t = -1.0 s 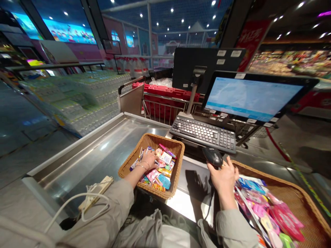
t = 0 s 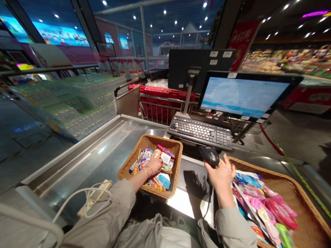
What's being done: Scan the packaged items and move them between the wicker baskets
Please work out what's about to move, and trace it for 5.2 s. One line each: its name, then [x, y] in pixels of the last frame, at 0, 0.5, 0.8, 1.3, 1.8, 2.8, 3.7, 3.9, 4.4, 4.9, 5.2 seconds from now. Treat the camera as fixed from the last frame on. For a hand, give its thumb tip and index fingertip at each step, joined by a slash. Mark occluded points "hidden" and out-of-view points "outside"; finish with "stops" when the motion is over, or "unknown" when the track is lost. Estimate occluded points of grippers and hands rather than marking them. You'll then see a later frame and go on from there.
black handheld barcode scanner: [209, 156] [209, 156] [210, 157] [212, 158] [210, 157] [207, 156] [201, 158] [201, 159] [202, 160] [203, 161] [205, 161]
long yellow package: [165, 172] [164, 159] [160, 157] [158, 156] [158, 154] [174, 142] [185, 142] [187, 142] [189, 142] [190, 142] [191, 142]
left hand: [162, 168]/[161, 169] [160, 157]/[163, 158] [155, 156]/[158, 157] [155, 158]/[155, 157] [155, 155]/[155, 154] [170, 145]/[170, 144] [180, 144]/[179, 143] [182, 145]/[181, 143] [183, 145]/[183, 144] stops
right hand: [206, 161]/[209, 159] [206, 161]/[211, 159] [207, 163]/[210, 162] [208, 163]/[211, 163] [207, 162]/[211, 160] [205, 162]/[207, 159] [201, 167]/[201, 164] [202, 168]/[202, 164] [203, 169]/[203, 164] [203, 170]/[203, 163] [205, 171]/[205, 163]

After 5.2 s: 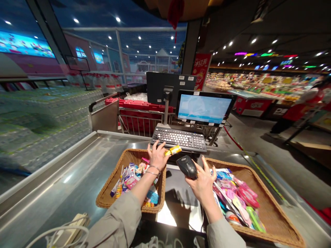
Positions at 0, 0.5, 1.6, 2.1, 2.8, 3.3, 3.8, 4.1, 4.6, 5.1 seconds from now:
black handheld barcode scanner: [187, 166] [200, 167] [251, 193] [275, 211] [279, 214] [229, 177] [194, 164] [186, 163] stops
long yellow package: [174, 150] [181, 154] [212, 171] [223, 180] [253, 218] stops
flat pink packet: [130, 182] [130, 182] [130, 182] [130, 182] [130, 182] [130, 182] [130, 182] [130, 182] [130, 182] [136, 187]
left hand: [169, 154]/[169, 152] [175, 156]/[176, 154] [207, 169]/[208, 168] [218, 177]/[219, 176] [232, 182]/[230, 173] [197, 165]/[196, 158] [163, 162]/[163, 156] [152, 167]/[152, 159] [135, 186]/[139, 173] [132, 195]/[139, 181]
right hand: [188, 175]/[187, 168] [199, 174]/[200, 172] [246, 197]/[249, 195] [267, 213]/[270, 213] [271, 215]/[277, 216] [224, 181]/[228, 180] [193, 168]/[195, 167] [185, 168]/[187, 167] [182, 170]/[185, 168] [185, 171]/[187, 169]

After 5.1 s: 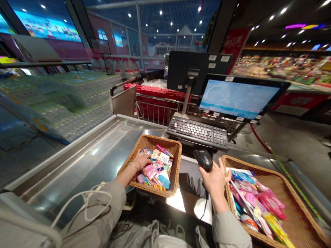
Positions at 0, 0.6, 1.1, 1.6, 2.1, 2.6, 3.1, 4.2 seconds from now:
flat pink packet: [150, 170] [152, 167] [160, 157] [167, 151] [173, 148] [182, 148] [185, 147] [188, 148]
left hand: [146, 176]/[152, 165] [148, 176]/[151, 164] [159, 161]/[160, 151] [164, 154]/[165, 145] [171, 153]/[172, 142] [179, 153]/[179, 142] [181, 153]/[181, 142] [184, 153]/[183, 142]

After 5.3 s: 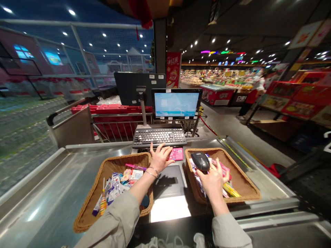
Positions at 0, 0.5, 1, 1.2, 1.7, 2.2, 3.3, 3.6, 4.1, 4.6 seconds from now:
black handheld barcode scanner: [200, 161] [219, 166] [234, 173] [240, 177] [249, 183] [234, 170] [181, 156] [173, 158] [170, 161] [168, 162]
flat pink packet: [176, 154] [190, 156] [202, 163] [206, 168] [216, 168] stops
left hand: [174, 159]/[173, 148] [188, 161]/[188, 150] [201, 168]/[202, 155] [204, 171]/[207, 158] [211, 167]/[219, 159] [199, 160]/[201, 148] [154, 164]/[151, 153] [142, 169]/[139, 158] [127, 178]/[125, 166] [124, 181]/[123, 170]
right hand: [198, 166]/[201, 165] [215, 170]/[217, 170] [230, 177]/[232, 178] [235, 181]/[238, 181] [244, 185]/[247, 186] [229, 174]/[232, 174] [180, 161]/[182, 159] [173, 164]/[175, 162] [169, 166]/[172, 164] [167, 167]/[170, 167]

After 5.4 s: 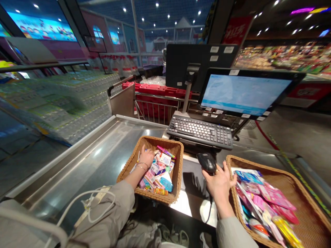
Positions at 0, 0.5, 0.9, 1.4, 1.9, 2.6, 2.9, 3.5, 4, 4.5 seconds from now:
black handheld barcode scanner: [207, 162] [208, 163] [209, 163] [210, 163] [216, 167] [211, 165] [205, 161] [200, 158] [197, 158] [195, 160]
small cream cartoon-print packet: [157, 155] [157, 155] [157, 155] [164, 159] [170, 160] [166, 160] [168, 153] [170, 145] [174, 143] [178, 144]
left hand: [152, 155]/[155, 156] [150, 155]/[150, 158] [155, 160]/[153, 158] [165, 163]/[163, 162] [166, 167]/[174, 162] [167, 165]/[164, 160] [165, 157]/[166, 149] [166, 149]/[168, 143] [169, 148]/[172, 141] [172, 148]/[175, 141]
right hand: [205, 167]/[208, 167] [206, 169]/[209, 167] [208, 169]/[210, 168] [209, 168]/[210, 168] [214, 172]/[216, 171] [210, 170]/[212, 170] [204, 168]/[205, 167] [199, 165]/[200, 161] [197, 166]/[198, 164] [196, 168]/[196, 167]

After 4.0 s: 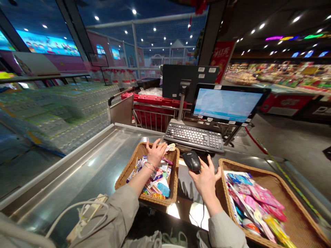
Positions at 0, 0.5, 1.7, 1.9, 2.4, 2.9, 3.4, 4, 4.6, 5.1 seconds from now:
black handheld barcode scanner: [191, 161] [190, 162] [193, 162] [198, 162] [219, 166] [246, 175] [283, 191] [305, 205] [250, 173] [205, 163]
small cream cartoon-print packet: [171, 147] [174, 148] [181, 147] [184, 148] [201, 154] [222, 163] [245, 176] [266, 202] [259, 202] [253, 202]
left hand: [166, 152]/[169, 145] [169, 152]/[172, 145] [176, 151]/[178, 145] [180, 153]/[182, 146] [196, 157]/[198, 151] [213, 164]/[217, 159] [232, 174]/[239, 172] [251, 197]/[257, 187] [208, 163]/[212, 156] [165, 158]/[167, 152]
right hand: [192, 167]/[192, 166] [191, 169]/[191, 169] [194, 169]/[194, 167] [199, 169]/[199, 168] [217, 172]/[217, 171] [242, 181]/[243, 180] [276, 196]/[277, 199] [298, 209]/[296, 210] [247, 178]/[247, 179] [204, 169]/[204, 168]

